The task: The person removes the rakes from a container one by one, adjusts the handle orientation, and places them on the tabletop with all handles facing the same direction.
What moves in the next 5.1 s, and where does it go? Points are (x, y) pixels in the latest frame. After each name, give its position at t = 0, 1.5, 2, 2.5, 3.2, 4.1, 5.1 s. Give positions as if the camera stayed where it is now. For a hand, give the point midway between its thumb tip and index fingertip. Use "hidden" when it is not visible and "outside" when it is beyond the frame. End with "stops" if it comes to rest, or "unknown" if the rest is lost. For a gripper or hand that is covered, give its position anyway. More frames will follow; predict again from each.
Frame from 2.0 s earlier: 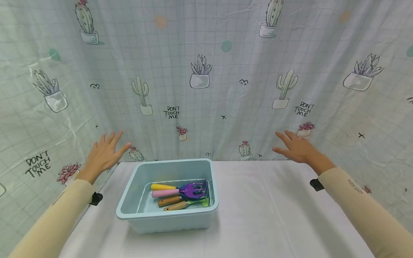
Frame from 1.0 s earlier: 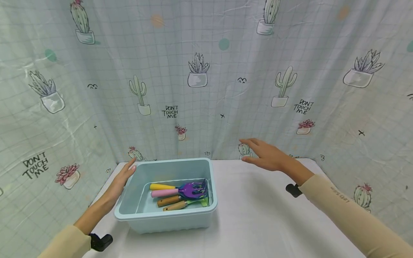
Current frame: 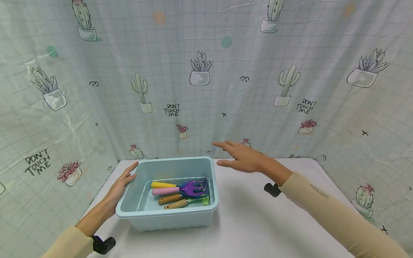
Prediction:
purple rake with pink handle: (180, 189) (180, 189) (180, 189) (180, 189) (179, 190) (179, 185) (174, 171)
right hand: (213, 154) (173, 163) (164, 173) (162, 182) (165, 190) (166, 185) (160, 170)

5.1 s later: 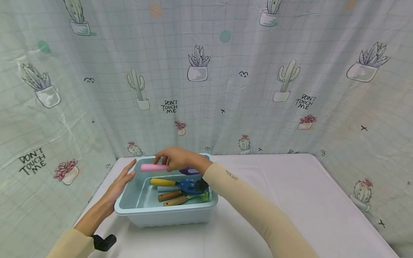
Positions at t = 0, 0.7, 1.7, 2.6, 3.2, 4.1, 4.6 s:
purple rake with pink handle: (173, 168) (189, 153) (229, 153) (250, 165) (254, 172) (256, 177) (257, 177)
right hand: (159, 168) (175, 153) (215, 153) (236, 164) (242, 172) (244, 176) (243, 177)

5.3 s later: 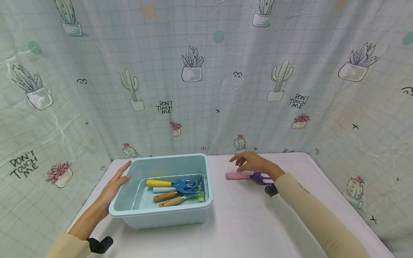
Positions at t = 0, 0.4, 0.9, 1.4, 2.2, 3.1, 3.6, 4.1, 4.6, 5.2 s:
right hand: (233, 168) (227, 159) (214, 150) (194, 152) (160, 161) (154, 174) (154, 182) (153, 183) (157, 187) (159, 193)

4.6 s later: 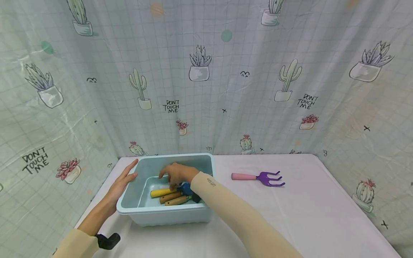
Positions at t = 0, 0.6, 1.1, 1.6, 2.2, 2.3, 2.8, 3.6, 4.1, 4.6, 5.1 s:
blue rake with yellow handle: (179, 189) (179, 189) (178, 187) (175, 185) (174, 176) (174, 173) (182, 162) (216, 152) (237, 155) (252, 168) (261, 185)
right hand: (162, 185) (165, 192) (166, 189) (161, 185) (159, 176) (159, 174) (166, 163) (199, 152) (221, 154) (236, 168) (244, 185)

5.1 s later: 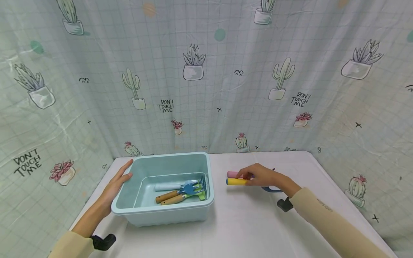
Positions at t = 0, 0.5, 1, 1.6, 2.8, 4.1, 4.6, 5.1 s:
blue rake with yellow handle: (256, 183) (260, 193) stops
right hand: (239, 183) (243, 193) (243, 194) (241, 194) (221, 166) (160, 167) (159, 174) (158, 181)

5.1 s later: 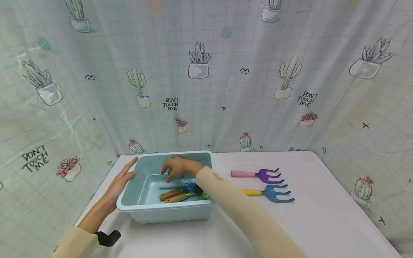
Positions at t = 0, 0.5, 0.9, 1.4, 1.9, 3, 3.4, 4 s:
rake with pale blue handle: (184, 184) (184, 184) (184, 185) (184, 186) (181, 182) (175, 174) (175, 169) (175, 161)
right hand: (162, 178) (164, 182) (167, 186) (166, 186) (164, 181) (155, 175) (154, 169) (153, 161)

